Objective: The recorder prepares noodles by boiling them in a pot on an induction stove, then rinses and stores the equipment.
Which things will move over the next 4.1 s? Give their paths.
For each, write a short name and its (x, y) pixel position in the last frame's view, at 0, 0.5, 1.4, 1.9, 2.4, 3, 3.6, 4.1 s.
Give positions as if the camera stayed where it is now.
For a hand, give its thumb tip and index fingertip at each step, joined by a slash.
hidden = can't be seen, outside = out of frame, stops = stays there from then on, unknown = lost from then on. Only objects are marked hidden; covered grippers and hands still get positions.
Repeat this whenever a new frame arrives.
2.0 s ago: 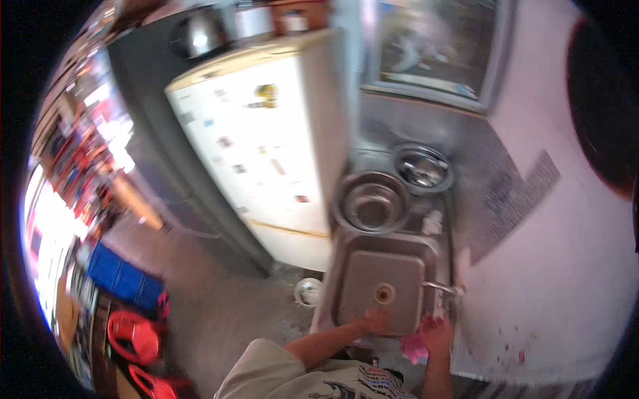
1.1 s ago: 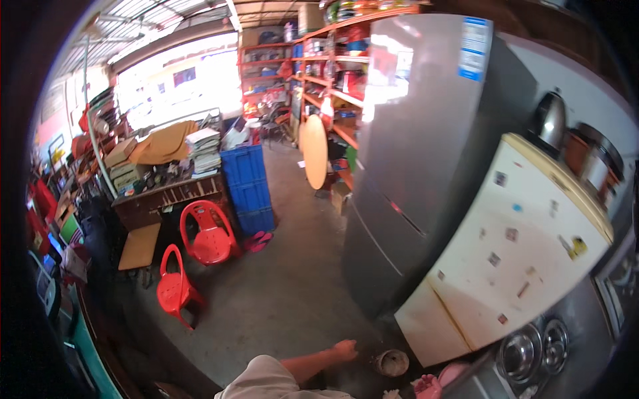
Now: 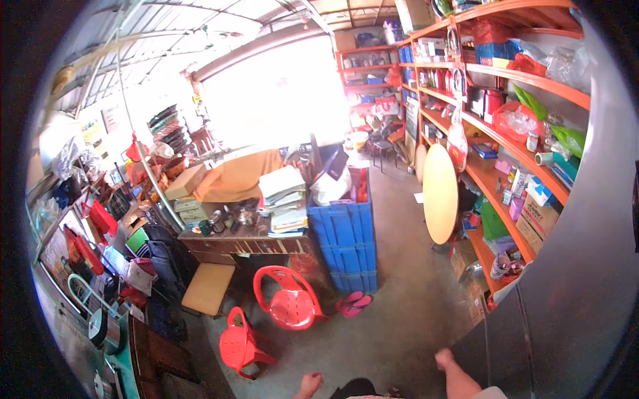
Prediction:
grey towel: hidden (525, 284) (520, 285) (495, 263) (431, 213) (459, 224) (433, 226) (440, 210)
left hand: (320, 376)/(322, 375) (376, 295)/(373, 294) (378, 277)/(377, 278) (426, 261)/(426, 264) (450, 214)/(453, 212) (453, 216)/(463, 220) (447, 193)/(466, 199) (433, 213)/(441, 212)
right hand: (437, 358)/(435, 360) (473, 294)/(471, 295) (526, 290)/(525, 294) (499, 268)/(496, 268) (439, 233)/(438, 222) (456, 218)/(456, 219) (451, 213)/(452, 214) (428, 204)/(429, 194)

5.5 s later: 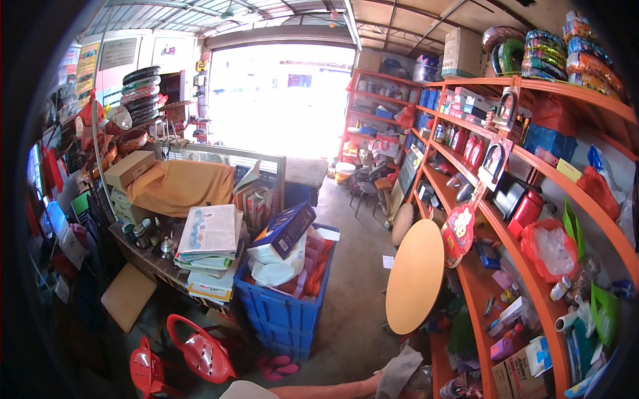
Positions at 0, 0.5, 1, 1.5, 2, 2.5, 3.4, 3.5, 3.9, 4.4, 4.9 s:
grey towel: (399, 372) (402, 390) (356, 386) outside outside outside hidden hidden hidden hidden hidden
left hand: (417, 370)/(419, 369) (391, 395)/(392, 391) (351, 369)/(348, 368) (312, 384)/(312, 382) (334, 373)/(333, 372) (303, 380)/(300, 380) (282, 385)/(282, 386) (271, 393)/(270, 394) outside outside unknown
right hand: (405, 356)/(394, 346) (376, 371)/(370, 374) outside outside outside (507, 372)/(506, 370) (416, 398)/(412, 398) (408, 395)/(404, 396) outside (307, 391)/(308, 394) outside

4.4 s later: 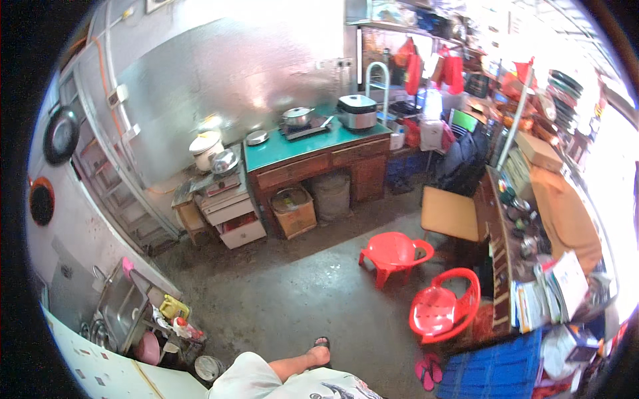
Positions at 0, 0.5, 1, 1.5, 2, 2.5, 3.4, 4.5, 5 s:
left hand: (328, 355)/(326, 356) (270, 315)/(270, 319) (282, 291)/(282, 297) (274, 244)/(274, 249) (272, 222)/(274, 225) (278, 222)/(279, 225) (279, 221)/(279, 221) (279, 229)/(281, 228) (280, 230)/(282, 229)
right hand: outside (369, 327)/(367, 327) (374, 288)/(373, 290) (334, 198)/(333, 201) (349, 201)/(347, 205) (316, 165)/(316, 169) (332, 138)/(331, 140) stops

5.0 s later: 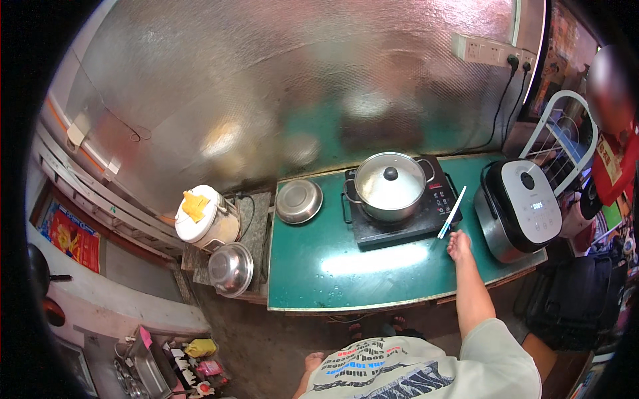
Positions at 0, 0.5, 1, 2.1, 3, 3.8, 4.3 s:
glass pot lid with black knob: (389, 180) (389, 180) (393, 179) (394, 150) (399, 274) stops
right hand: (459, 229)/(453, 233) (420, 172)/(422, 172) (389, 174)/(400, 161) (402, 139)/(410, 145) (401, 277)/(405, 265) (400, 286)/(400, 274) (401, 283)/(400, 270)

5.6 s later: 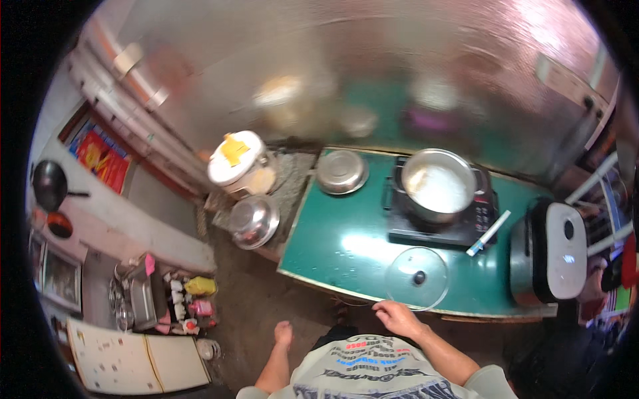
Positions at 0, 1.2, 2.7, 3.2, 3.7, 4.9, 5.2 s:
shiny steel bowl: (254, 220) (246, 221) (248, 295) (257, 273) (294, 272) stops
steel colander bowl: hidden hidden (266, 225) (343, 215) (482, 165) (462, 157) (464, 161)
bunch of thick white noodles: hidden hidden (280, 228) (352, 219) (481, 170) (445, 179) (435, 182)
left hand: (286, 327)/(286, 323) (241, 231)/(237, 230) (234, 309)/(241, 304) (236, 280)/(250, 274) (266, 274)/(281, 270) (269, 280)/(282, 276) (269, 280)/(283, 276)
right hand: (376, 314)/(374, 309) (264, 228)/(274, 209) (289, 231)/(288, 233) (378, 231)/(376, 231) (516, 186)/(512, 190) (486, 163)/(490, 163) (490, 158)/(493, 157)

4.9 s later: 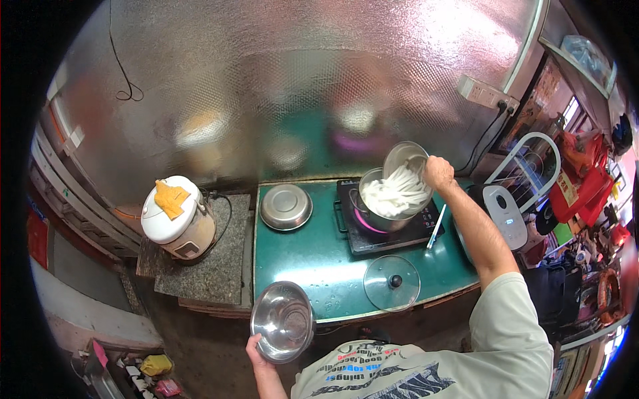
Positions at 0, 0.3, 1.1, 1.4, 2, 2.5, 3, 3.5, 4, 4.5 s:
shiny steel bowl: (283, 321) (281, 321) (282, 319) (285, 319) (281, 309) (277, 284) (278, 277) stops
steel colander bowl: (407, 170) (411, 173) (418, 162) (410, 165) (421, 161) (369, 237) (341, 271) (339, 280) (350, 284) (334, 285)
left hand: (256, 335)/(265, 326) (256, 335)/(265, 326) (257, 333)/(265, 324) (257, 332)/(266, 323) (257, 329)/(254, 317) (257, 297)/(249, 293) (285, 301)/(281, 289) (323, 314)/(317, 298) (329, 315)/(326, 301) (316, 319)/(314, 305)
right hand: (429, 170)/(431, 169) (433, 165)/(434, 164) (441, 158)/(442, 152) (435, 164)/(433, 147) (450, 166)/(448, 159) (407, 248)/(401, 243) (383, 275)/(375, 270) (369, 277)/(365, 264) (362, 290)/(361, 281) (423, 198)/(423, 195)

